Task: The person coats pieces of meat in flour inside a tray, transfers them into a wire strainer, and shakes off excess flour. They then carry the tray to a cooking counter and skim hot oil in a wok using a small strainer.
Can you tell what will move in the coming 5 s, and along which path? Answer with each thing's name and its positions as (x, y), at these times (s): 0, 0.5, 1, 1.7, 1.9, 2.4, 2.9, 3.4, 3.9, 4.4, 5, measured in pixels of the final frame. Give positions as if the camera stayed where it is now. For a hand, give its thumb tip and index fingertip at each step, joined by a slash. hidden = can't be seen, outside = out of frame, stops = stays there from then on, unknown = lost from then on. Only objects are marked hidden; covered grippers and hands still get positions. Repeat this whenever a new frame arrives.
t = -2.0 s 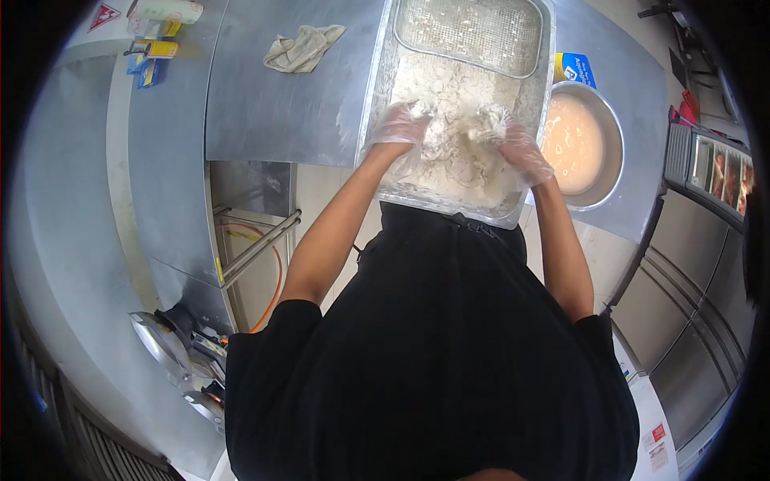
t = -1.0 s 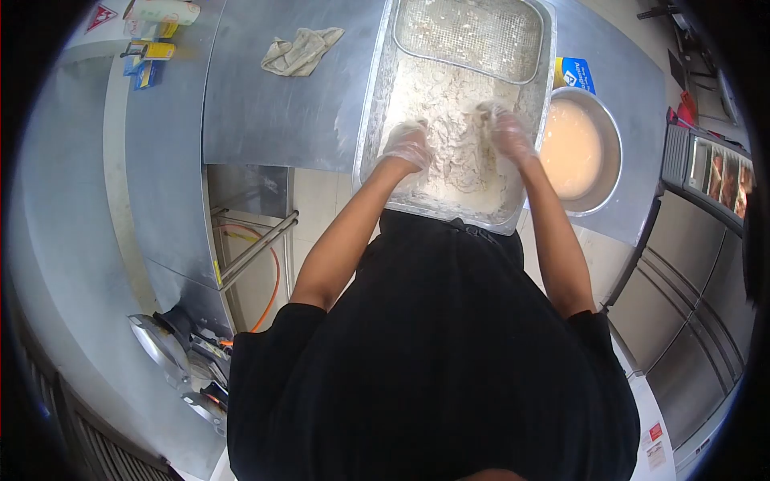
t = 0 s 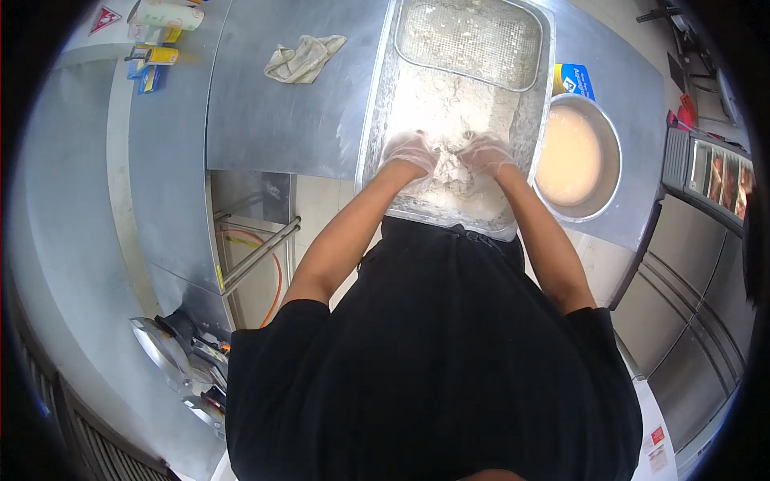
flour-coated meat pieces: (449, 166) (453, 165) (460, 137) (463, 144) (463, 146) (450, 139) (451, 160) (464, 144) (461, 143) (447, 154) (443, 160)
left hand: (440, 147)/(423, 140) (442, 137)/(424, 122) (437, 132)/(423, 115) (437, 136)/(431, 131) (433, 157)/(432, 149) (429, 118)/(419, 108) (439, 148)/(438, 142) (443, 143)/(421, 115) (443, 134)/(414, 111) (434, 116)/(425, 116) (420, 120)/(416, 111)
right hand: (465, 157)/(463, 149) (466, 150)/(470, 135) (492, 144)/(503, 120) (504, 152)/(503, 149) (490, 134)/(489, 137) (458, 122)/(458, 122) (462, 165)/(468, 161) (485, 142)/(499, 126) (485, 149)/(486, 127) (456, 110)/(468, 108) (452, 111)/(457, 104)

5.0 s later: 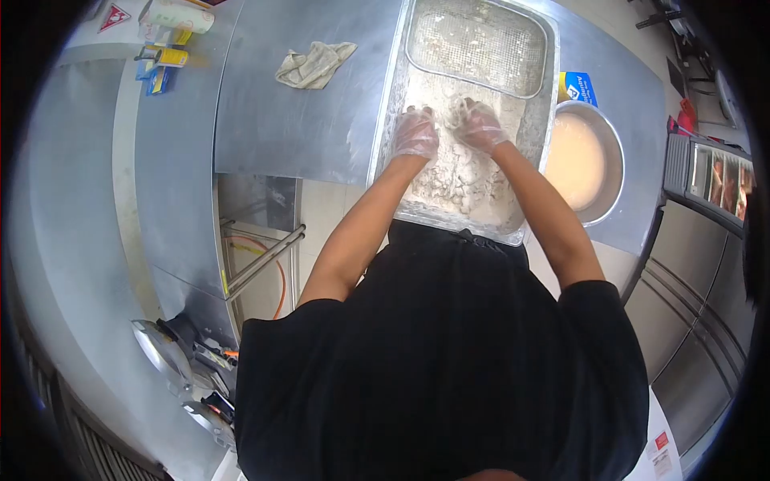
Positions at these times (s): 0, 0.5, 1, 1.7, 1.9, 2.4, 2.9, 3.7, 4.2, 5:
flour-coated meat pieces: (452, 166) (462, 186) (464, 140) (463, 155) (475, 150) (470, 159) (474, 160) (463, 177) (449, 160) (505, 147)
left hand: (430, 126)/(426, 117) (459, 147)/(462, 166) (454, 138)/(440, 122) (443, 137)/(431, 136) (448, 141)/(434, 129) (439, 124)/(434, 109) (452, 138)/(448, 140) (449, 150)/(449, 157) (435, 132)/(422, 131) (438, 139)/(427, 126)
right hand: (461, 117)/(465, 111) (470, 160)/(469, 165) (496, 155)/(502, 123) (504, 156)/(502, 131) (508, 159)/(510, 132) (491, 122)/(498, 127) (474, 123)/(488, 120) (475, 150)/(475, 150) (444, 160)/(461, 133) (496, 162)/(506, 150)

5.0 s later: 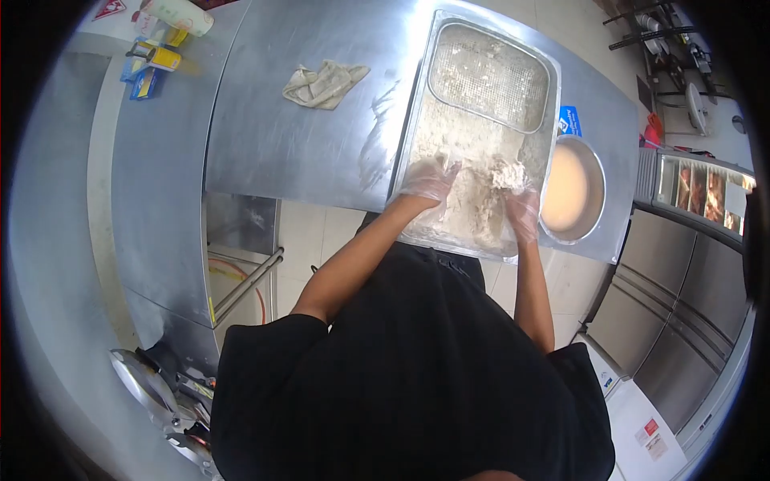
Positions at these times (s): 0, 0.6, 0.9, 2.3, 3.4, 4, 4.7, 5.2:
flour-coated meat pieces: (507, 177) (521, 83) (486, 81) stops
left hand: (459, 170)/(444, 157) (457, 174)/(443, 166) (451, 180)/(442, 172) (445, 170)/(427, 155) (457, 162)/(460, 147) (439, 204)/(443, 200) (446, 206)/(439, 197) (436, 188)/(447, 162)
right hand: (507, 193)/(514, 182) (534, 94)/(536, 73) (538, 108)/(536, 92) (497, 167)/(506, 159) (488, 151)/(487, 144) (473, 217)/(479, 198) (529, 112)/(529, 113) (449, 214)/(448, 189)

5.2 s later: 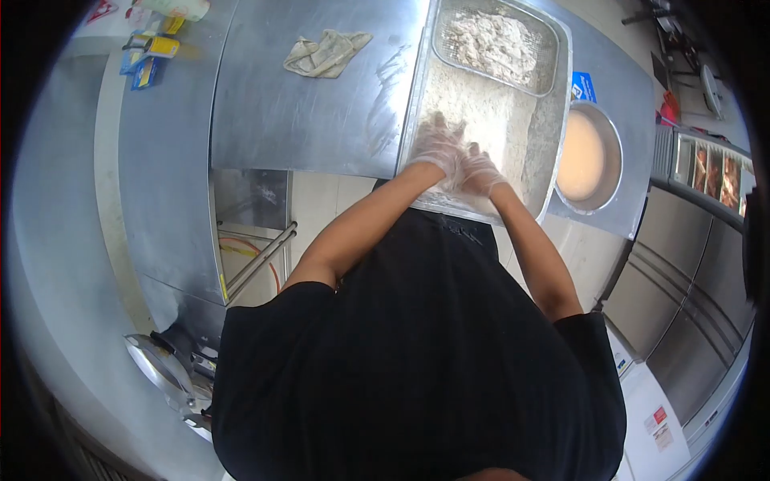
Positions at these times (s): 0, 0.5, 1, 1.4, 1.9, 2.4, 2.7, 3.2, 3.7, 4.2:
left hand: (446, 152)/(456, 125) (454, 141)/(448, 135) (442, 149)/(446, 141) (443, 179)/(447, 172) (444, 172)/(445, 168) (484, 60)/(491, 48) (456, 121)/(459, 114) (448, 151)/(444, 147) stops
right hand: (460, 178)/(459, 153) (497, 151)/(497, 132) (476, 125)/(477, 122) (482, 116)/(485, 111) (504, 102)/(498, 95) (509, 122)/(508, 121) (472, 154)/(481, 147) (521, 142)/(520, 140) (534, 101)/(526, 96) (524, 108)/(518, 102)

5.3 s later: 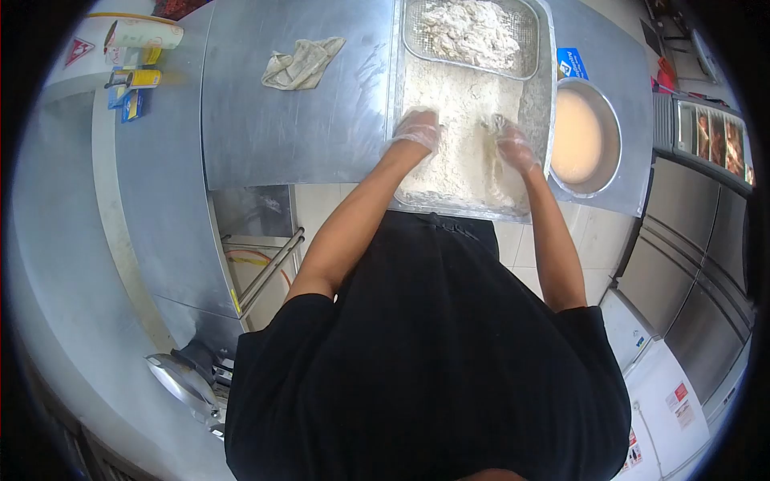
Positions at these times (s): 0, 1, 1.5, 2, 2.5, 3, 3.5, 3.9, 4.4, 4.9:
left hand: (435, 130)/(430, 126) (451, 170)/(441, 155) (454, 196)/(464, 181) (441, 177)/(441, 168) (447, 142)/(437, 124) (443, 163)/(438, 145) (450, 159)/(444, 145) (443, 145)/(445, 133) (444, 170)/(444, 154) (450, 134)/(432, 129)
right hand: (496, 144)/(496, 136) (505, 98)/(498, 90) (473, 153)/(468, 142) (459, 185)/(463, 159) (501, 140)/(500, 126) (463, 138)/(465, 125) (487, 136)/(486, 130) (465, 124)/(463, 121) (466, 164)/(471, 158) (485, 134)/(490, 129)

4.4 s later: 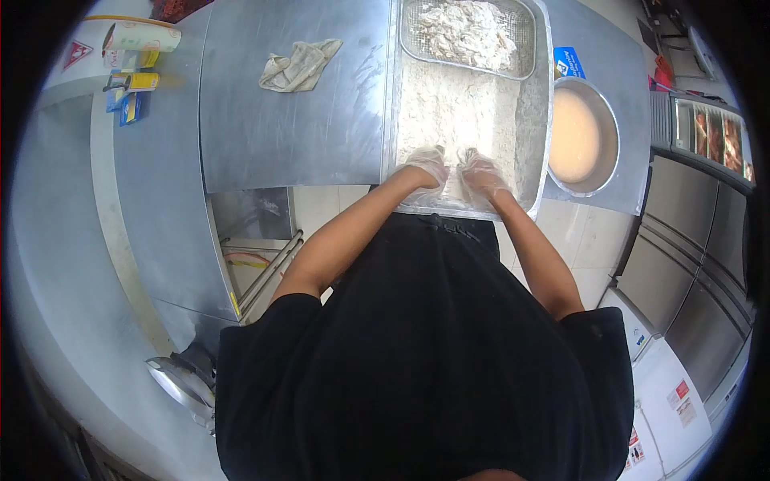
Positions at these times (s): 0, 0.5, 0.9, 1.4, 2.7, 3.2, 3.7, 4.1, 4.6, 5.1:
left hand: (442, 171)/(442, 154) (447, 135)/(429, 130) (441, 137)/(427, 128) (423, 151)/(421, 136) (466, 159)/(449, 149) (450, 112)/(426, 118) (447, 112)/(427, 112) (450, 144)/(442, 112) (437, 150)/(428, 145) (447, 133)/(439, 118)
right hand: (464, 165)/(469, 159) (482, 134)/(487, 129) (504, 135)/(503, 136) (468, 99)/(473, 94) (454, 171)/(472, 141) (506, 136)/(503, 121) (517, 140)/(517, 140) (477, 132)/(482, 110) (475, 154)/(475, 137) (490, 129)/(489, 118)

